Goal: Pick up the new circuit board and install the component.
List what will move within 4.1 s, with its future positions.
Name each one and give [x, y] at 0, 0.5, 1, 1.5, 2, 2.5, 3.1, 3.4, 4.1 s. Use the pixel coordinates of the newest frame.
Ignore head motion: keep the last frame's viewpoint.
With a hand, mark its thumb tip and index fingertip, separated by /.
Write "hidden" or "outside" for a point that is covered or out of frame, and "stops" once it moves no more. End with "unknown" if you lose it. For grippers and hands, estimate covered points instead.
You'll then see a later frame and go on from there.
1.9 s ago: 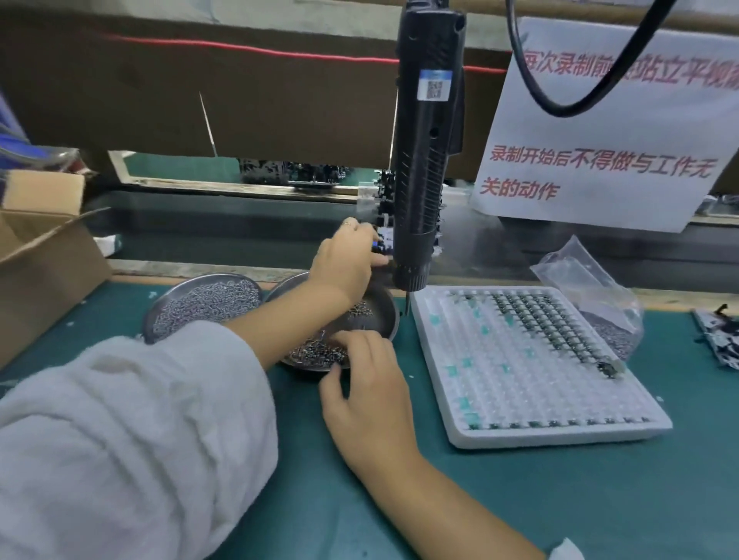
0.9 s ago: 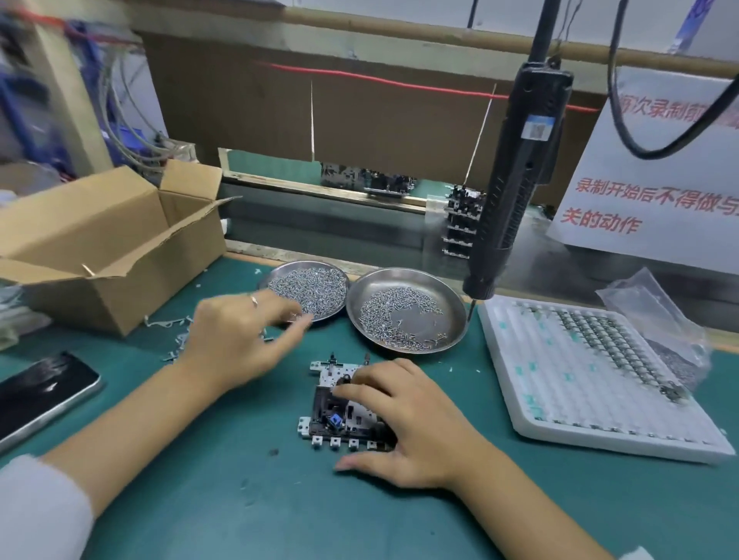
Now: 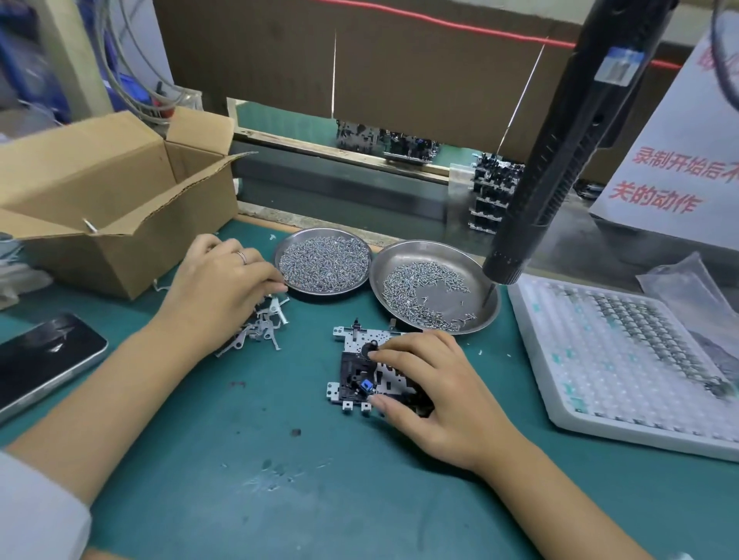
black and silver circuit board mechanism: [376, 371] [391, 373] stops
thin gray lever piece: hidden [359, 344] [396, 369] [393, 385] stops
left hand: [287, 282]/[273, 284] [379, 314]/[370, 324] [396, 363]/[393, 365] [392, 377]/[382, 383] [396, 380]/[388, 381] [398, 378]/[396, 364] [396, 378]/[395, 362] [391, 384]/[382, 385] [397, 386]/[389, 379]
right hand: [370, 390]/[370, 353] [408, 345]/[417, 348] [421, 371]/[429, 358] [414, 383]/[403, 376] [403, 393]/[401, 381] [408, 387]/[407, 391] [406, 389]/[406, 387] [413, 383]/[409, 388] [435, 349]/[423, 361]

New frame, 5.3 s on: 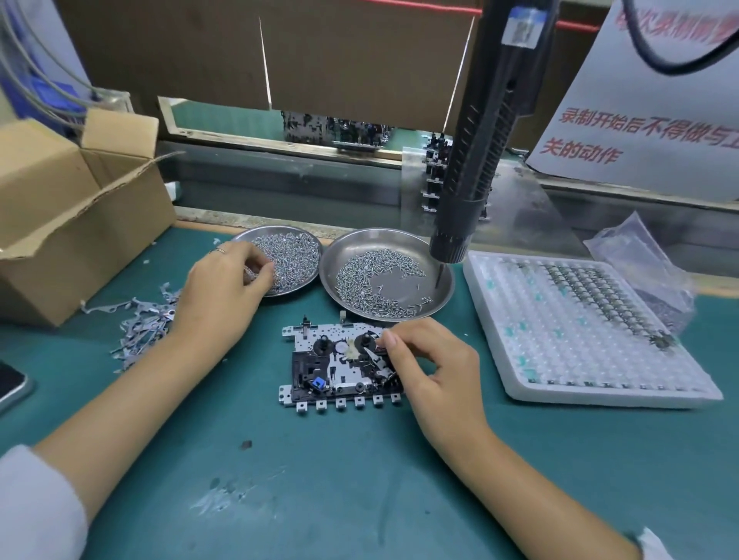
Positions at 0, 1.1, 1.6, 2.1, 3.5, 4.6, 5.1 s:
left hand: [269, 262]/[266, 265] [378, 338]/[389, 333] [377, 335]/[386, 330] [318, 276]/[316, 283] [308, 286]/[316, 315] [353, 319]/[356, 303] [345, 313]/[345, 290]
right hand: [388, 334]/[380, 349] [371, 347]/[374, 320] [383, 341]/[377, 323] [393, 322]/[389, 318] [385, 305]/[380, 289] [362, 312]/[361, 299] [354, 316]/[345, 303]

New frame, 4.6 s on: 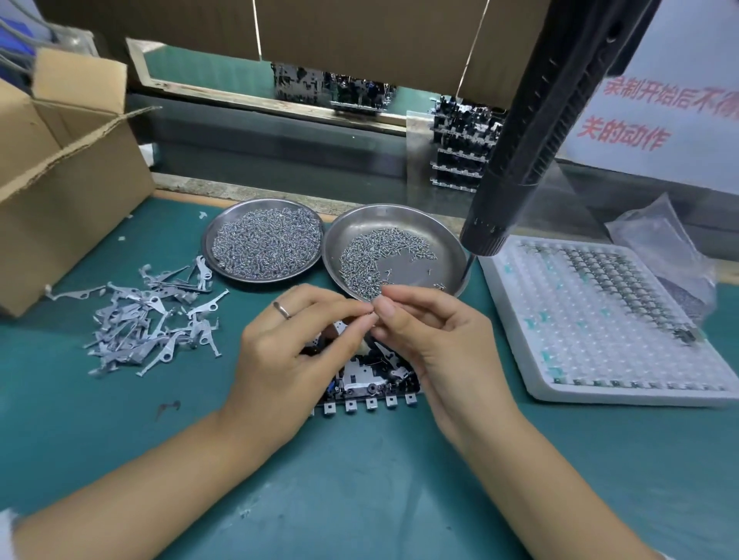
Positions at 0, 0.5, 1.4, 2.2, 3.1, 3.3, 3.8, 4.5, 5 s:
small silver and green component: hidden hidden hidden hidden [670, 324] [674, 324] [683, 326] [616, 273] [381, 305]
left hand: [367, 314]/[371, 296] [360, 309]/[360, 282] [363, 307]/[360, 281] [373, 328]/[376, 300] [340, 288]/[344, 278] [343, 291]/[347, 279] [344, 294]/[352, 279] [349, 298]/[352, 282] [366, 313]/[371, 292]
right hand: [381, 309]/[378, 292] [372, 315]/[361, 298] [380, 308]/[364, 295] [377, 326]/[373, 301] [709, 339]/[668, 313] [710, 335]/[664, 312] [700, 338]/[679, 311] [613, 283]/[602, 266] [387, 326]/[388, 309]

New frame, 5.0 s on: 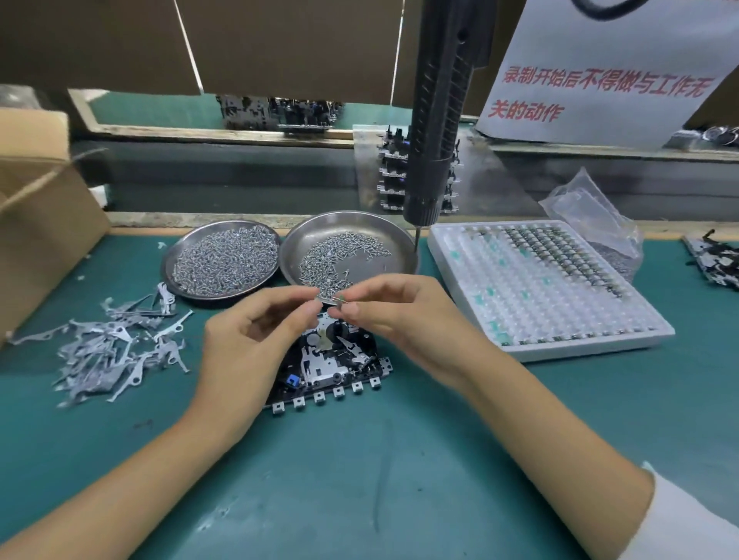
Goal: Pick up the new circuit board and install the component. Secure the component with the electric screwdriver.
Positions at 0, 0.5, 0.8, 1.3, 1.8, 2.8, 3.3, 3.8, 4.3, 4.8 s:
black and silver circuit board mechanism: [323, 363] [323, 363] [323, 363] [323, 363] [323, 363] [308, 359] [310, 359] [313, 356] stops
black electric screwdriver: [445, 83] [445, 83] [445, 83] [445, 83] [445, 83] [445, 83] [445, 83] [445, 83] [445, 60] [401, 95]
small silver and green component: [331, 299] [326, 304] [327, 306] [327, 313] [316, 317] [306, 369] [316, 371] [322, 368] stops
left hand: [317, 307]/[319, 288] [313, 311]/[319, 292] [314, 313]/[321, 295] [327, 318]/[329, 301] [326, 318]/[315, 278] [299, 333]/[307, 333] [318, 385]/[321, 336] [326, 385]/[328, 349] [326, 389]/[332, 367] [323, 387]/[331, 361]
right hand: [340, 317]/[338, 302] [332, 318]/[326, 290] [331, 317]/[324, 296] [332, 322]/[322, 302] [327, 324]/[318, 312] [328, 377]/[317, 371] [330, 376]/[314, 367] [341, 356]/[320, 350] [386, 149]/[472, 67] [323, 172]/[356, 147]

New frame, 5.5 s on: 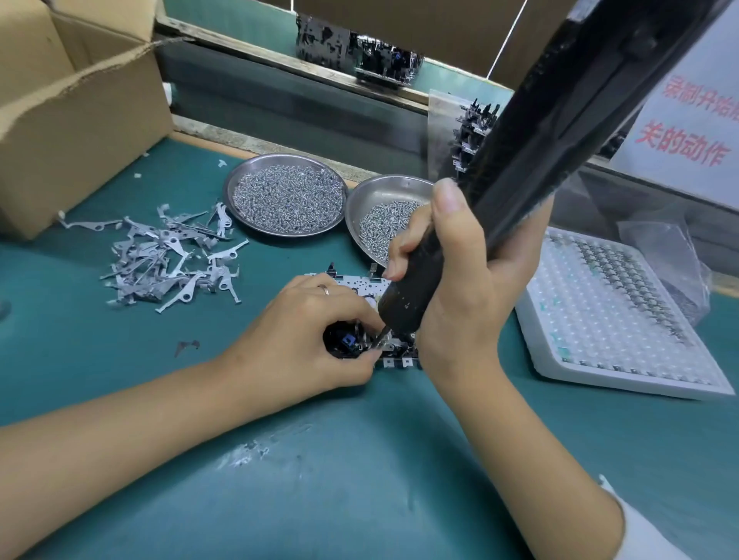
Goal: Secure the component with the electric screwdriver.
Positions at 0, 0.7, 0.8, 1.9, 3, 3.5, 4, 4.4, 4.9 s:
black and silver circuit board mechanism: [367, 321] [366, 321] [366, 321] [381, 322] [392, 326] stops
black electric screwdriver: [548, 133] [539, 139] [540, 140] [545, 121] [579, 157] stops
left hand: [381, 354]/[382, 340] [376, 354]/[378, 339] [377, 355]/[379, 340] [379, 356]/[388, 330] [381, 346]/[340, 331] stops
right hand: [441, 185]/[471, 184] [436, 189]/[469, 181] [435, 190]/[469, 181] [453, 236]/[461, 208] [418, 272]/[398, 283] [424, 276]/[397, 286] [422, 279]/[398, 286] [412, 281]/[399, 287] [410, 285]/[397, 292]

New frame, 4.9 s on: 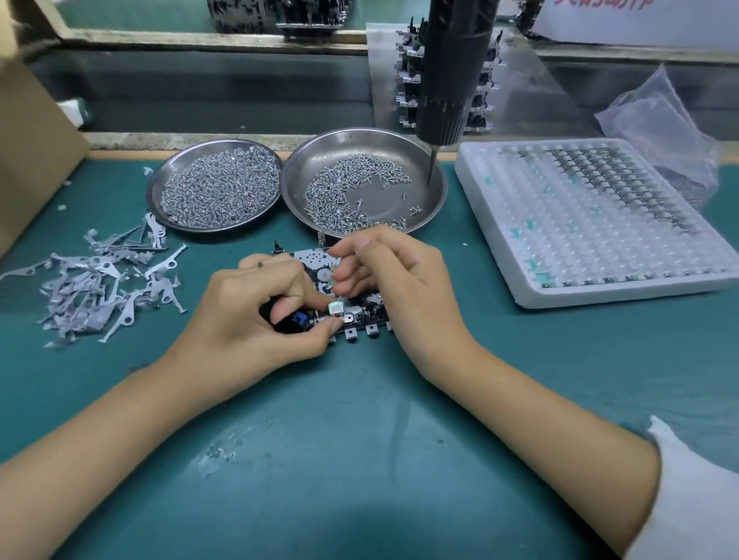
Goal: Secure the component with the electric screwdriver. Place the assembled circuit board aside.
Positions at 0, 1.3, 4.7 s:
black and silver circuit board mechanism: [338, 294] [506, 405] hidden
black and silver circuit board mechanism: [418, 44] [418, 44] [381, 1]
left hand: [337, 319]/[277, 316] [293, 290]/[303, 285] [336, 16]/outside
right hand: [355, 247]/[336, 260] [515, 498]/[477, 461] [338, 238]/[321, 239]

